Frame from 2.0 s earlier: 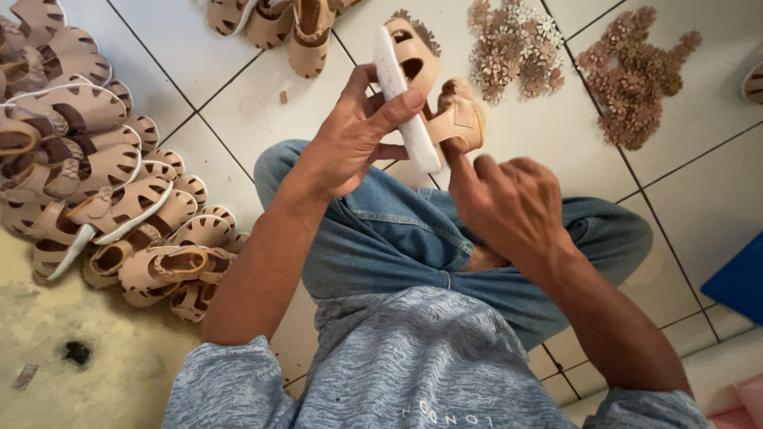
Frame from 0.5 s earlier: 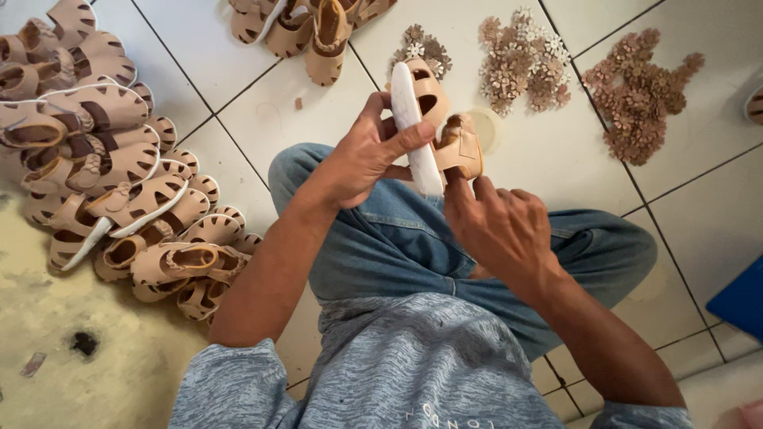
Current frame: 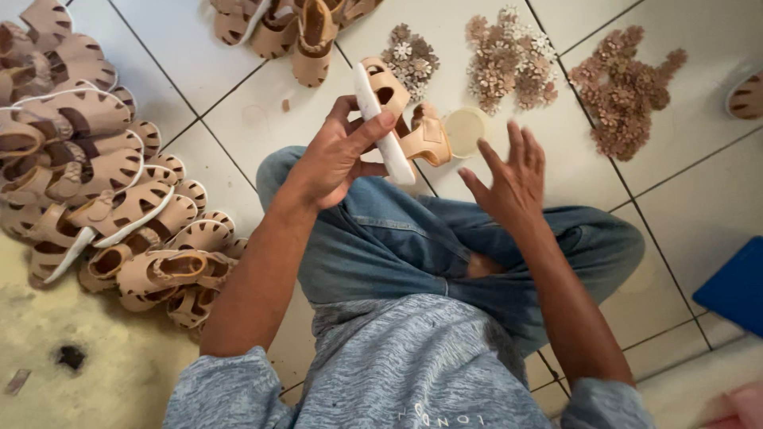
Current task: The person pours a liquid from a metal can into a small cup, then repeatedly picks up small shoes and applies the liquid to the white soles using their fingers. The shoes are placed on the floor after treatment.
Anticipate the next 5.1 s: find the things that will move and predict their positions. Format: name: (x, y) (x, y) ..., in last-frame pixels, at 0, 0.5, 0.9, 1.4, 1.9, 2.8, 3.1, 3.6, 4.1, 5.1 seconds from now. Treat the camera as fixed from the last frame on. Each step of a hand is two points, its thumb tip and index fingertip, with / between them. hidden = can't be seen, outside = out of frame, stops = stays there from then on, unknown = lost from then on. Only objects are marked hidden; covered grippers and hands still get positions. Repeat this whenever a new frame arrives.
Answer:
tan child's sandal with white sole: (397, 119) (400, 121) (410, 128) (405, 136) (468, 190) outside outside stops
tan child's sandal with white sole: (314, 44) (314, 44) (314, 44) (314, 44) (314, 44) (314, 44) (314, 35) (316, 20) (362, 66) (438, 126)
left hand: (383, 114)/(380, 102) (387, 114)/(384, 100) (401, 127)/(392, 107) (405, 158)/(388, 110) (471, 183)/(481, 143) (455, 69)/(432, 50) (381, 56)/(375, 30) (323, 41)/(317, 13) (340, 50)/(337, 48) (431, 145)/(418, 71)
right hand: (461, 170)/(479, 140) (455, 182)/(469, 170) (443, 192)/(434, 163) (466, 192)/(483, 155) (493, 193)/(514, 143) outside (619, 76)/(655, 46) (449, 138)/(471, 79) (375, 122)/(425, 33) (454, 118)/(476, 61)

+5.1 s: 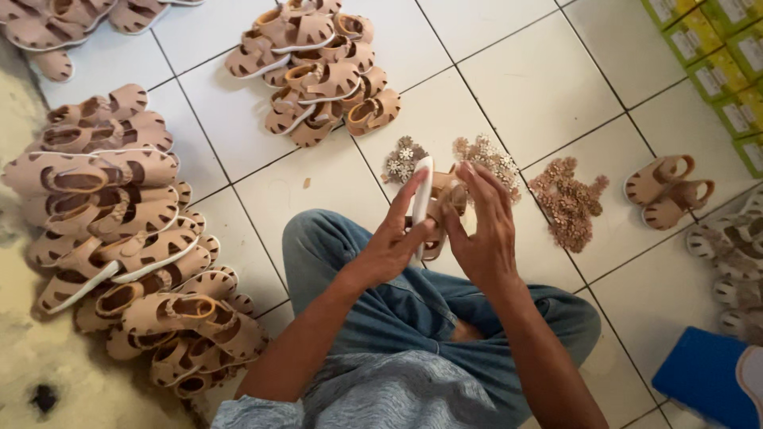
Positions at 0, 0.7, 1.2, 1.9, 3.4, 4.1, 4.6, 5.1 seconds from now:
tan child's sandal with white sole: (434, 211) (434, 216) (436, 219) (409, 232) (431, 251) (436, 237) (430, 261) (419, 238)
left hand: (430, 222)/(422, 172) (432, 228)/(435, 188) (434, 238)/(441, 199) (409, 243)/(409, 212) (432, 273)/(442, 229) (436, 234)/(430, 192) (393, 205)/(424, 211) (429, 264)/(393, 191)
right hand: (447, 205)/(464, 168) (453, 205)/(458, 163) (448, 210)/(460, 186) (452, 243)/(457, 238) (472, 247)/(452, 226) (455, 243)/(497, 198) (464, 235)/(465, 198) (455, 232)/(460, 211)

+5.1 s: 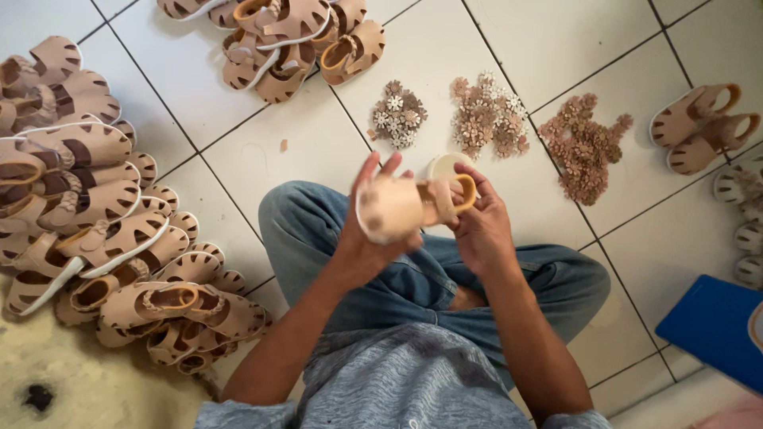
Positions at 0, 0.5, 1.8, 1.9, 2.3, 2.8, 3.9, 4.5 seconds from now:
tan child's sandal with white sole: (411, 205) (360, 174) (384, 164) (384, 164) (383, 166) (377, 163) (389, 177) (374, 172)
left hand: (421, 243)/(376, 157) (332, 160)/(359, 153) (374, 155)/(363, 146) (376, 156)/(364, 147) (375, 159)/(363, 149) (365, 156)/(355, 148) (381, 172)/(367, 159) (365, 167)/(353, 156)
right hand: (453, 195)/(458, 168) (431, 199)/(448, 172) (417, 219)/(409, 190) (416, 218)/(410, 191) (413, 221)/(410, 196) (452, 216)/(459, 197) (416, 230)/(411, 203) (436, 237)/(436, 214)

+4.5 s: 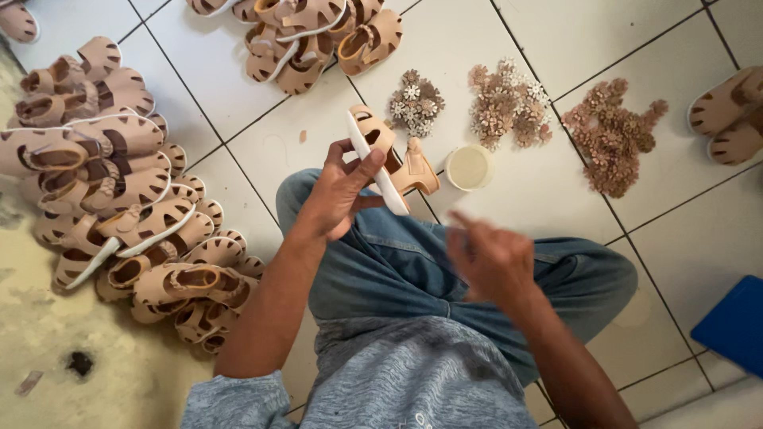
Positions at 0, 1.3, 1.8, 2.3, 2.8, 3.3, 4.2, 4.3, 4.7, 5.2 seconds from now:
tan child's sandal with white sole: (389, 158) (404, 169) (404, 179) (458, 214) (531, 204) (657, 89) (708, 67) stops
tan child's sandal with white sole: (370, 43) (370, 43) (370, 43) (370, 43) (370, 43) (370, 43) (370, 43) (368, 36) (400, 108) (431, 151)
left hand: (378, 152)/(369, 144) (395, 161)/(385, 152) (403, 187)/(390, 156) (424, 207)/(443, 183) (517, 192)/(522, 149) (490, 135)/(481, 119) (347, 67)/(344, 42) (353, 64)/(354, 50) (370, 113)/(377, 99) (444, 170)/(412, 135)
right hand: (452, 226)/(453, 203) (423, 224)/(429, 198) (448, 228)/(469, 191) (471, 227)/(491, 183) (546, 205)/(572, 162) (673, 85)/(700, 69) (451, 154)/(464, 110) (447, 153)/(461, 106) (431, 125)/(439, 66) (443, 138)/(480, 93)

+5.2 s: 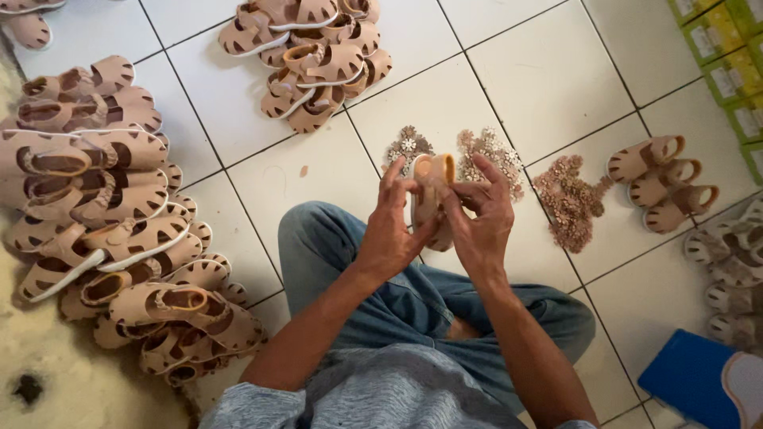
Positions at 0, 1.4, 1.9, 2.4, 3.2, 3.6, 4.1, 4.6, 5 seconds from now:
tan child's sandal with white sole: (434, 200) (408, 218) (438, 226) (445, 234) (444, 237) (449, 232) (449, 245) (427, 191) (399, 177)
left hand: (444, 218)/(419, 185) (410, 233)/(407, 201) (441, 244)/(444, 207) (451, 252)/(454, 213) (447, 259)/(456, 221) (452, 237)/(451, 194) (423, 202)/(446, 200) (419, 204)/(410, 165) (389, 173)/(390, 162)
right hand: (445, 191)/(478, 158) (442, 234)/(459, 222) (480, 235)/(462, 213) (485, 234)/(462, 215) (490, 228)/(475, 209) (469, 237)/(498, 213) (479, 229)/(489, 190) (458, 228)/(476, 200) (437, 238)/(455, 215)

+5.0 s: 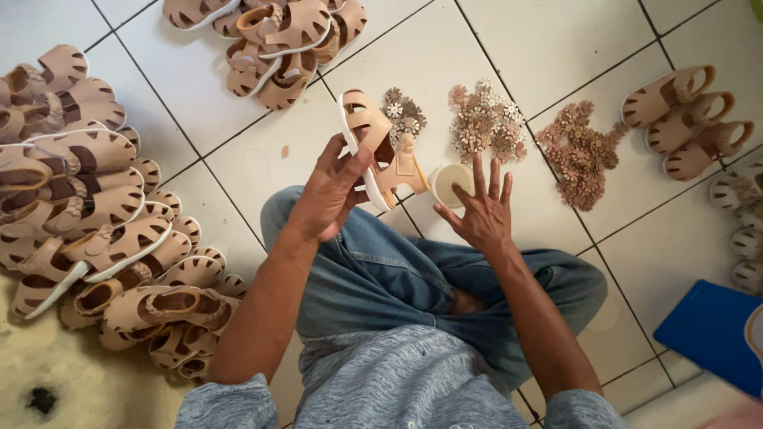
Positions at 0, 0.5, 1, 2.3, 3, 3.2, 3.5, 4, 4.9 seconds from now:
tan child's sandal with white sole: (378, 150) (371, 148) (378, 142) (395, 142) (395, 146) (384, 141) (386, 146) (388, 143) (397, 155)
left hand: (364, 149)/(368, 133) (355, 145)/(361, 132) (361, 136)/(364, 134) (389, 139)/(370, 125) (389, 144)/(371, 130) (374, 136)/(367, 131) (371, 138)/(373, 138) (371, 138)/(375, 135) (390, 155)/(383, 144)
right hand: (434, 208)/(451, 180) (444, 184)/(461, 147) (443, 184)/(461, 170) (426, 200)/(417, 171) (424, 205)/(420, 185) (449, 217)/(449, 191) (449, 190)/(458, 181) (447, 195)/(462, 191) (426, 212)/(422, 188)

